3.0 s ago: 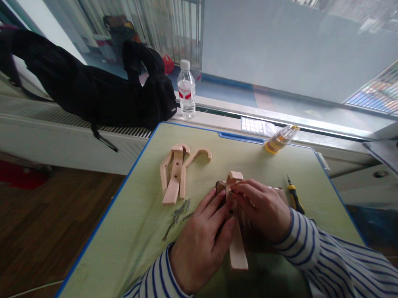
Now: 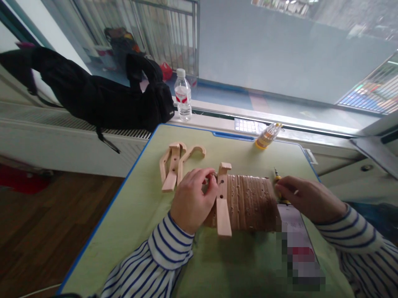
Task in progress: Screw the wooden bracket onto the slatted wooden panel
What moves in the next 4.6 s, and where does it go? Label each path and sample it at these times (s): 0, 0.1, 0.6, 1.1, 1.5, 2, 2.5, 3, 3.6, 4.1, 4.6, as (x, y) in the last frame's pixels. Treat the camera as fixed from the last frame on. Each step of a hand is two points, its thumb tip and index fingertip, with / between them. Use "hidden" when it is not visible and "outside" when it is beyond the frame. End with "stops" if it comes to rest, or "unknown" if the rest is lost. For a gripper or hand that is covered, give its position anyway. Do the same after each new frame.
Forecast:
yellow and black screwdriver: (279, 183) (282, 187) (281, 185) (298, 176) (315, 183) (295, 185) (321, 199) (337, 207) (287, 181) (258, 171) (245, 165)
left hand: (213, 180)/(215, 174) (213, 178)/(214, 171) (218, 184)/(219, 178) (221, 187)/(220, 178) (224, 189)/(222, 179) (221, 187)/(218, 177) (231, 191)/(224, 180) (238, 194)/(231, 183) (227, 185)/(227, 180) (226, 182)/(228, 179) (224, 181)/(228, 177)
right hand: (277, 189)/(278, 191) (285, 192)/(288, 196) (281, 192)/(291, 201) (299, 182)/(303, 180) (321, 181)/(317, 171) (299, 180)/(294, 178) (326, 192)/(314, 191) (340, 203)/(326, 197) (284, 186)/(283, 174) (257, 176)/(258, 165) (244, 170)/(246, 161)

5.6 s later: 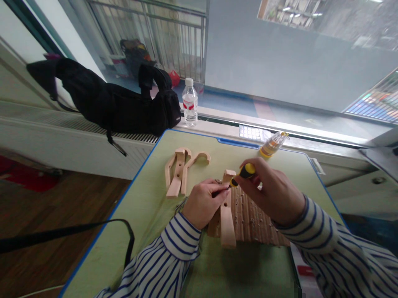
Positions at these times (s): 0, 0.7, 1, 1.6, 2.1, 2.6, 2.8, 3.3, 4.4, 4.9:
left hand: (228, 191)/(232, 188) (227, 190)/(232, 187) (227, 190)/(232, 188) (226, 190)/(231, 186) (227, 195)/(227, 184) (226, 195)/(226, 183) (226, 195)/(226, 184) (226, 195)/(226, 185) (225, 196)/(224, 187) (224, 195)/(221, 183)
right hand: (239, 181)/(244, 175) (238, 179)/(244, 173) (237, 178)/(245, 172) (234, 178)/(246, 175) (234, 179)/(246, 176) (234, 176)/(242, 169) (236, 175)/(241, 160) (239, 179)/(236, 158) (236, 176)/(239, 152) (240, 183)/(240, 156)

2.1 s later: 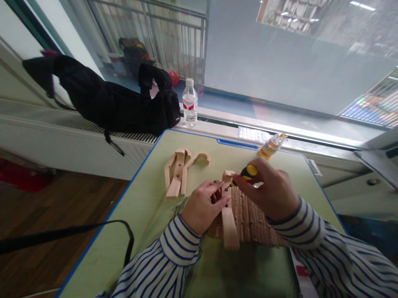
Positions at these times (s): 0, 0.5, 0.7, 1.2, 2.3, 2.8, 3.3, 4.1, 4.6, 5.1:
yellow and black screwdriver: (244, 175) (242, 173) (243, 172) (240, 171) (242, 169) (241, 171) (240, 172) (239, 172) stops
right hand: (236, 179)/(247, 176) (235, 177)/(244, 170) (238, 175)/(243, 161) (241, 180)/(238, 159) (238, 176)/(241, 153) (241, 183)/(242, 157) (236, 183)/(242, 161) (233, 182)/(241, 164) (230, 180)/(241, 165) (230, 183)/(235, 155)

